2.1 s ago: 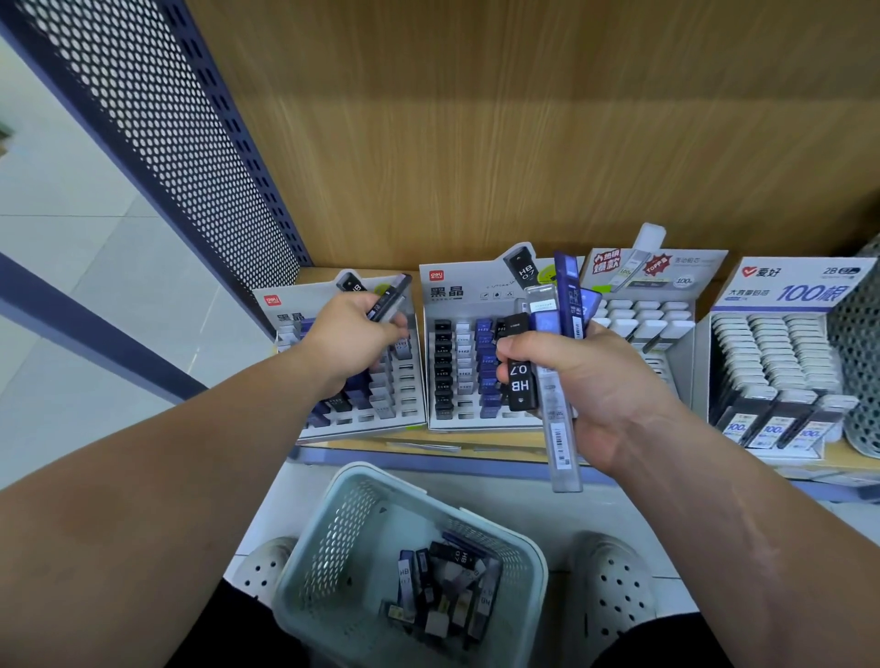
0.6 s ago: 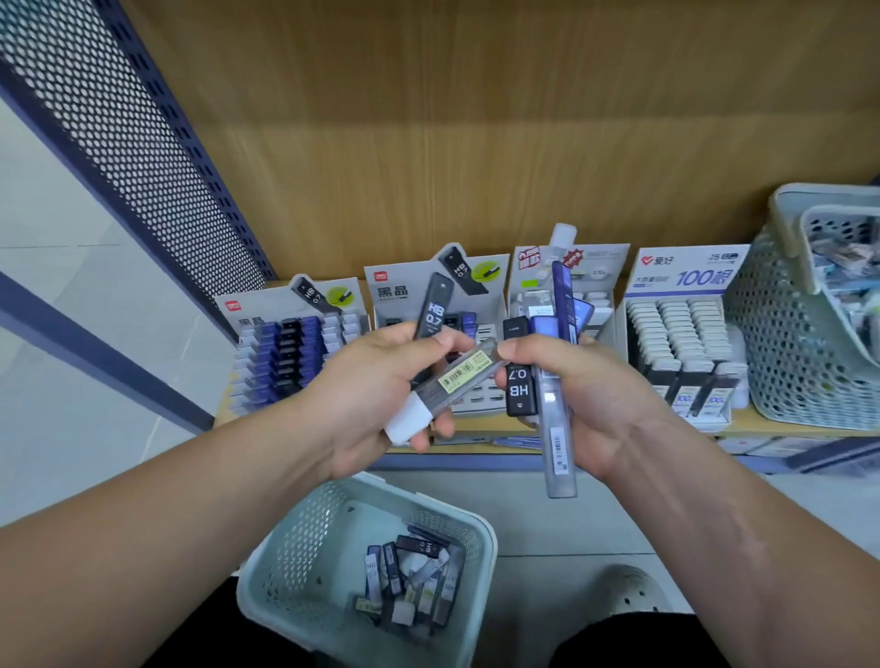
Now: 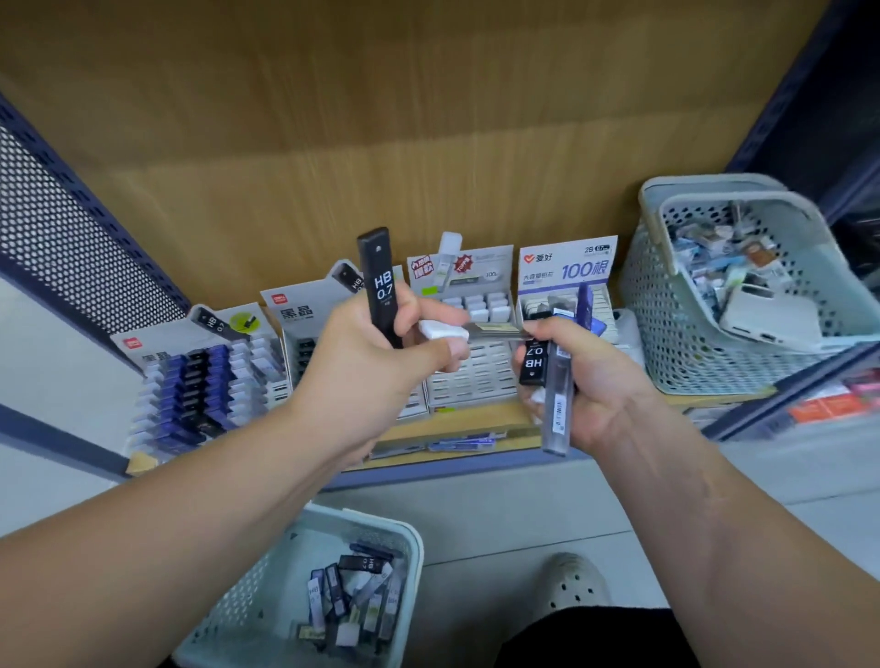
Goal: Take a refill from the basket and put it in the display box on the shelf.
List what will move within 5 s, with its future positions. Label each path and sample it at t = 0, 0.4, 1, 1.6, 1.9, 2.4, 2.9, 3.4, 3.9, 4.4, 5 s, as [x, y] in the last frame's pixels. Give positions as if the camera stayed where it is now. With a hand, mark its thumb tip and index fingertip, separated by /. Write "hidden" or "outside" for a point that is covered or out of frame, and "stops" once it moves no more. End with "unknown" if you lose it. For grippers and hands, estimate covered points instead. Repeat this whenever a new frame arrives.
black HB 0.7 lead refill case: [381, 285] [414, 269] [431, 291] [443, 307] [452, 320] [346, 281] [134, 354] [171, 419] [175, 431] [192, 431] [145, 428]
white-capped lead refill case: [470, 332] [458, 325] [450, 324] [448, 324] [444, 324] [436, 324] hidden hidden hidden hidden hidden
clear grey lead refill case: [558, 404] [579, 395] [562, 392] [557, 397] [552, 397] [490, 380] [328, 412] [326, 412] [315, 405] [319, 403] [330, 377]
black HB 0.7 lead refill case: [535, 355] [566, 349] [547, 344] [542, 345] [536, 346] [470, 324] [297, 360] [296, 367] [287, 365] [296, 360] [332, 348]
blue lead refill case: [583, 311] [627, 315] [605, 302] [597, 299] [590, 297] [521, 274] [334, 297] [323, 307] [309, 305] [324, 304] [380, 296]
bunch of lead refill cases: [567, 351] [598, 349] [581, 337] [575, 334] [570, 333] [501, 310] [326, 338] [317, 343] [305, 342] [316, 338] [362, 328]
left hand: [449, 350]/[402, 335] [432, 299]/[421, 295] [436, 324]/[430, 320] [443, 335]/[438, 336] [449, 336]/[435, 337] [360, 284]/[366, 291] [149, 356]/[155, 341] [174, 401]/[162, 392] [174, 428]/[164, 426] [192, 418]/[191, 422] [313, 411]/[312, 390]
right hand: [513, 331]/[525, 334] [554, 321]/[562, 327] [532, 316]/[539, 320] [525, 318]/[531, 318] [521, 316]/[525, 315] [449, 302]/[453, 304] [273, 344]/[277, 346] [269, 356]/[277, 352] [264, 353]/[271, 348] [271, 344]/[279, 338] [316, 324]/[334, 318]

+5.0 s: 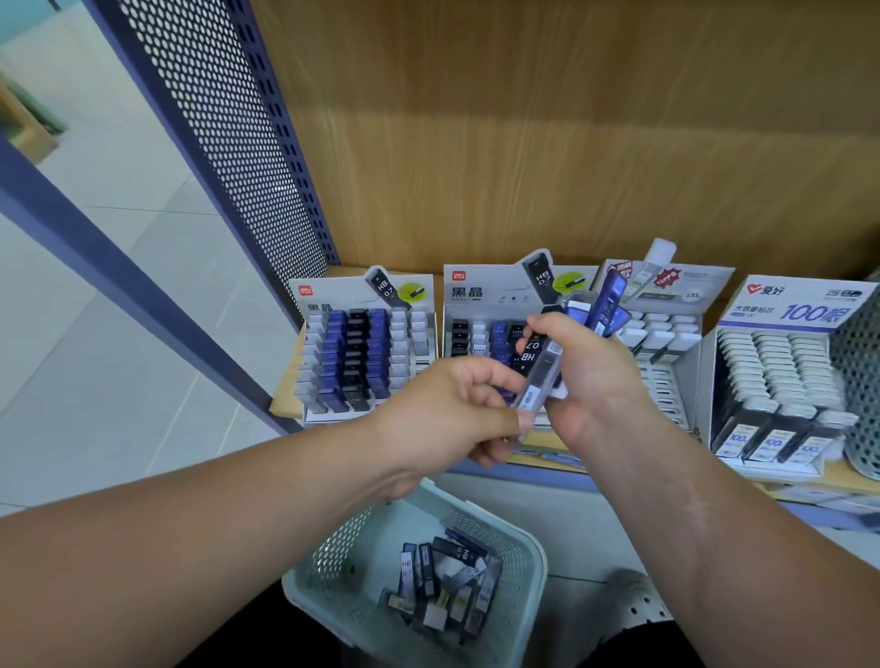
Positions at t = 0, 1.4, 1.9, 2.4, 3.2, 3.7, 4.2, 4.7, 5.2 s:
clear grey lead refill case: [538, 383] [416, 357] [421, 339] [420, 346] hidden hidden hidden hidden hidden
black HB 0.7 lead refill case: [531, 348] [529, 374] [557, 367] [557, 368] [537, 377] [520, 367] [506, 322] [485, 352] [572, 355]
blue lead refill case: hidden [554, 367] [581, 361] [581, 362] [561, 368] [560, 366] [572, 365] [621, 374] [634, 373]
blue lead refill case: [605, 304] [576, 314] [604, 309] [603, 310] [577, 315] [575, 315] [593, 311] [648, 324] [666, 321]
bunch of lead refill cases: [572, 335] [559, 356] [587, 351] [587, 351] [567, 355] [564, 354] [577, 353] [628, 364] [644, 363]
left hand: [529, 420]/[527, 396] [419, 326]/[417, 318] [419, 320]/[423, 310] [409, 337]/[412, 336] [525, 327]/[525, 347] [508, 328]/[507, 334] [490, 310]/[492, 286] [476, 337]/[483, 326] [547, 377]/[561, 340]
right hand: [525, 320]/[534, 315] [506, 350]/[516, 338] [534, 341]/[539, 333] [535, 344]/[542, 336] [513, 354]/[514, 337] [515, 341]/[513, 328] [527, 348]/[534, 331] [577, 353]/[583, 348] [594, 344]/[597, 342]

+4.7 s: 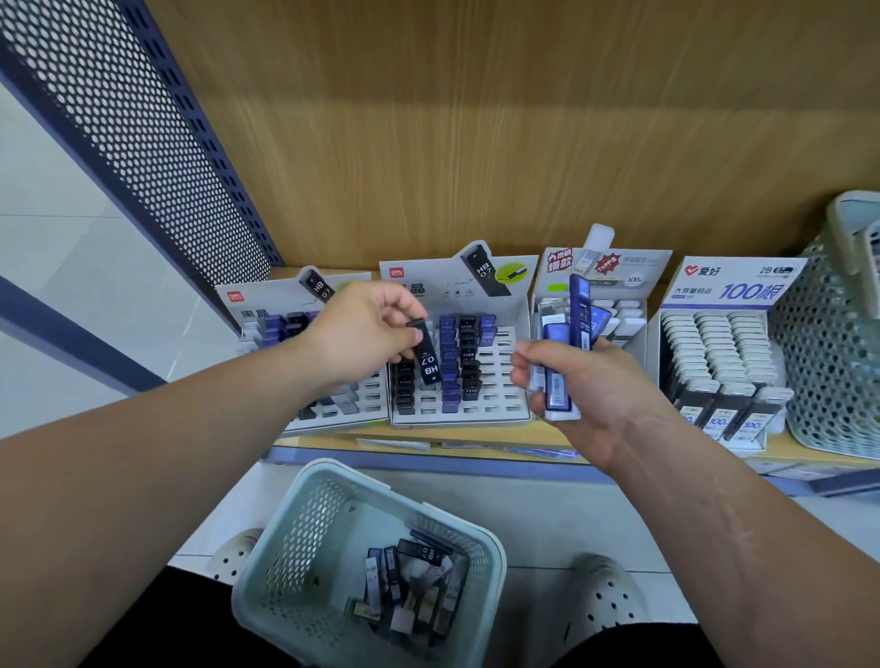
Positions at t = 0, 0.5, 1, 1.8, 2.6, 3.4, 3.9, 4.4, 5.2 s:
black HB 0.7 lead refill case: [425, 351] [510, 350] [480, 406] [471, 392] [477, 397] stops
clear lead refill case: hidden hidden [548, 378] [563, 364] [567, 363] [564, 367] [530, 380] [501, 338] [425, 357]
blue lead refill case: [557, 366] [569, 365] [567, 376] [585, 374] [589, 374] [586, 373] [558, 396] [570, 366] [552, 373]
blue lead refill case: [580, 314] [597, 310] [590, 321] [610, 319] [615, 319] [609, 320] [566, 330] [599, 307] [576, 314]
bunch of lead refill cases: [564, 355] [578, 354] [574, 364] [593, 363] [597, 364] [594, 364] [563, 381] [579, 356] [560, 362]
left hand: [415, 337]/[420, 325] [484, 375]/[496, 335] [481, 394]/[475, 377] [458, 379]/[467, 379] [467, 386]/[472, 383] [474, 393]/[481, 388] [528, 348]/[528, 361] [475, 325]/[472, 311] [423, 351]/[440, 328]
right hand: [512, 347]/[520, 342] [527, 337]/[532, 335] [522, 355]/[528, 348] [540, 351]/[550, 344] [547, 348]/[552, 342] [542, 345]/[545, 344] [509, 379]/[503, 366] [528, 345]/[540, 339] [508, 352]/[516, 348]

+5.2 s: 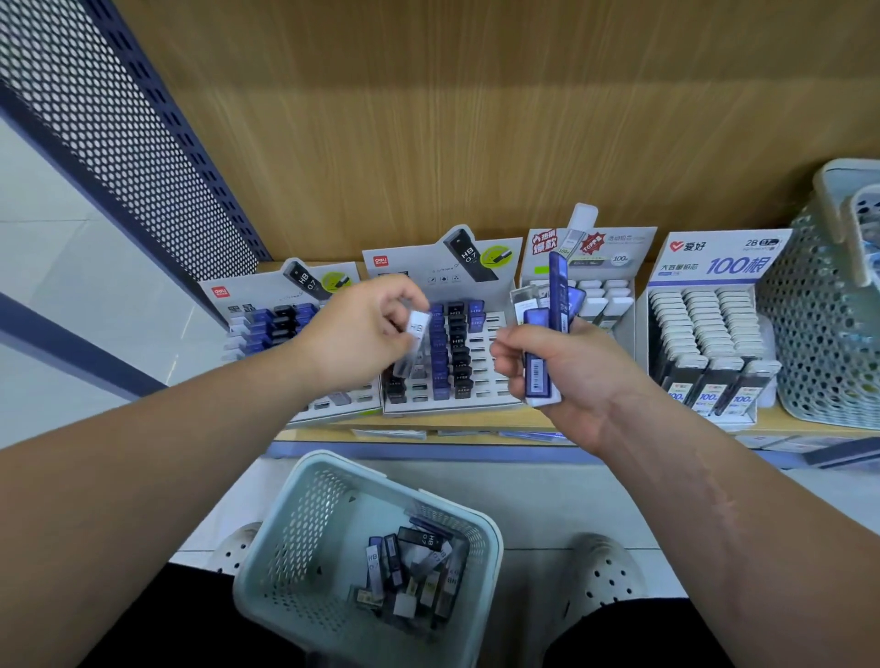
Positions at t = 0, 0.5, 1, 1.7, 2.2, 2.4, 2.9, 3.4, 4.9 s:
clear lead refill case: [411, 344] [415, 359] [416, 372] [417, 376] [419, 379] hidden hidden hidden hidden
white-capped lead refill case: hidden hidden hidden [500, 336] [486, 321] [517, 345] [563, 395] [593, 312] [576, 315]
blue lead refill case: [536, 354] [551, 353] [557, 353] [527, 375] [552, 349] [582, 344] [645, 389] [724, 366] [722, 366]
blue lead refill case: [558, 293] [573, 293] [578, 293] [530, 308] [577, 283] [619, 280] [678, 325] [799, 306] [791, 307]
bunch of lead refill cases: [545, 343] [559, 342] [565, 343] [531, 364] [561, 340] [592, 336] [658, 378] [748, 354] [747, 356]
left hand: [409, 338]/[425, 314] [416, 349]/[414, 341] [406, 364]/[409, 370] [498, 322]/[498, 321] [449, 300]/[443, 294] [488, 378]/[498, 327] [570, 367]/[580, 351] [587, 305]/[587, 303] [567, 300]/[570, 300]
right hand: [492, 335]/[500, 331] [510, 333]/[514, 329] [514, 334]/[519, 329] [475, 368]/[473, 363] [513, 327]/[513, 326] [539, 315]/[551, 310] [603, 357]/[604, 357] [699, 323]/[699, 325] [693, 322]/[700, 325]

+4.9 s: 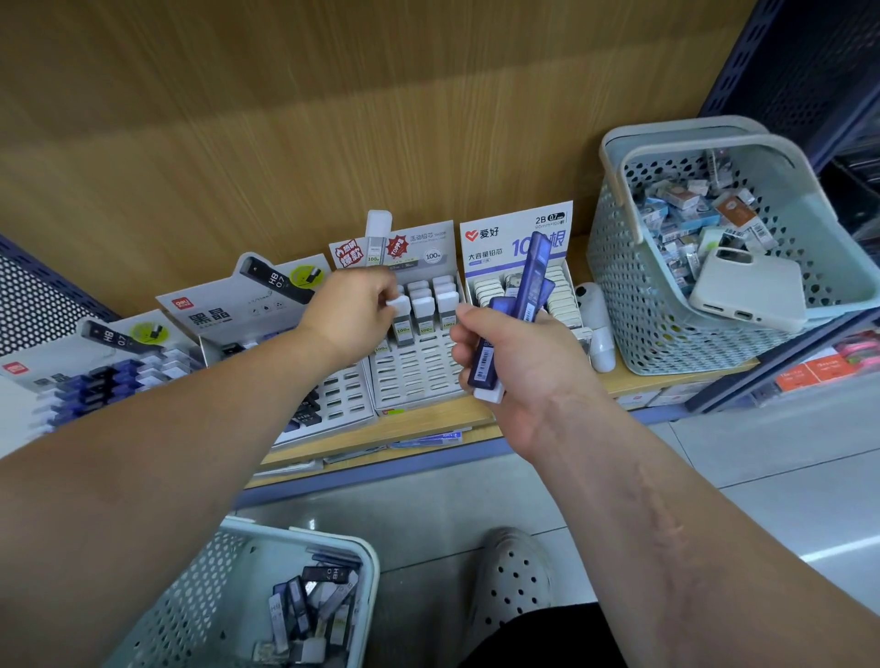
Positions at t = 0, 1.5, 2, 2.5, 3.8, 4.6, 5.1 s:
blue lead refill case: [488, 347] [390, 394] [294, 351] [288, 354] [319, 350] [288, 361] [254, 373]
blue lead refill case: [532, 278] [385, 313] [367, 300] [395, 302] [404, 290] [349, 323] [264, 325]
bunch of lead refill cases: [507, 333] [400, 387] [370, 377] [403, 367] [408, 359] [382, 374] [341, 366]
left hand: [389, 306]/[391, 305] [369, 343]/[363, 359] [242, 352]/[247, 311] [275, 316]/[258, 316] [309, 342]/[316, 336] [339, 292]/[342, 270] [209, 320]/[214, 278]
right hand: [452, 310]/[462, 311] [321, 391]/[328, 377] [303, 353]/[309, 362] [349, 335]/[365, 361] [356, 326]/[370, 344] [300, 349]/[335, 368] [269, 325]/[278, 345]

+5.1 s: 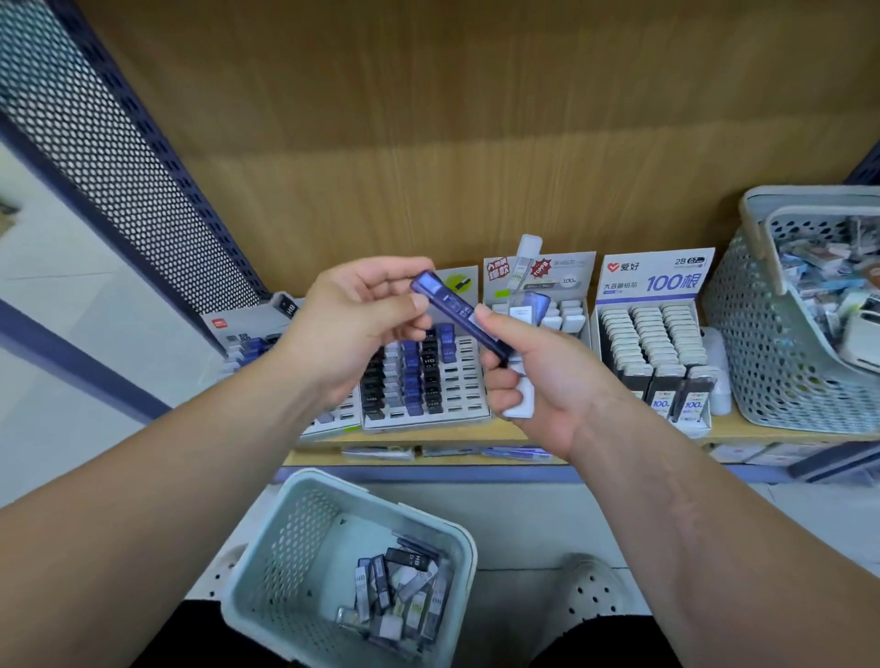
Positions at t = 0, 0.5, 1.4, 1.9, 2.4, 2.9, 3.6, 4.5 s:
blue lead refill case: [462, 315] [425, 319] [280, 409] [281, 413] [285, 410] [287, 410] [296, 415] hidden
bunch of lead refill cases: [521, 358] [484, 362] [414, 365] [409, 363] [413, 365] [418, 364] [413, 367] [432, 392]
left hand: [423, 305]/[428, 272] [397, 286]/[395, 283] [270, 393]/[271, 395] [270, 392]/[271, 395] [274, 390]/[276, 392] [278, 388]/[275, 392] [290, 390]/[284, 399] [386, 366]/[391, 352]
right hand: [470, 316]/[468, 333] [438, 315]/[434, 341] [375, 326]/[380, 358] [377, 323]/[378, 356] [385, 322]/[384, 356] [390, 321]/[388, 354] [377, 330]/[376, 362] [402, 412]/[381, 412]

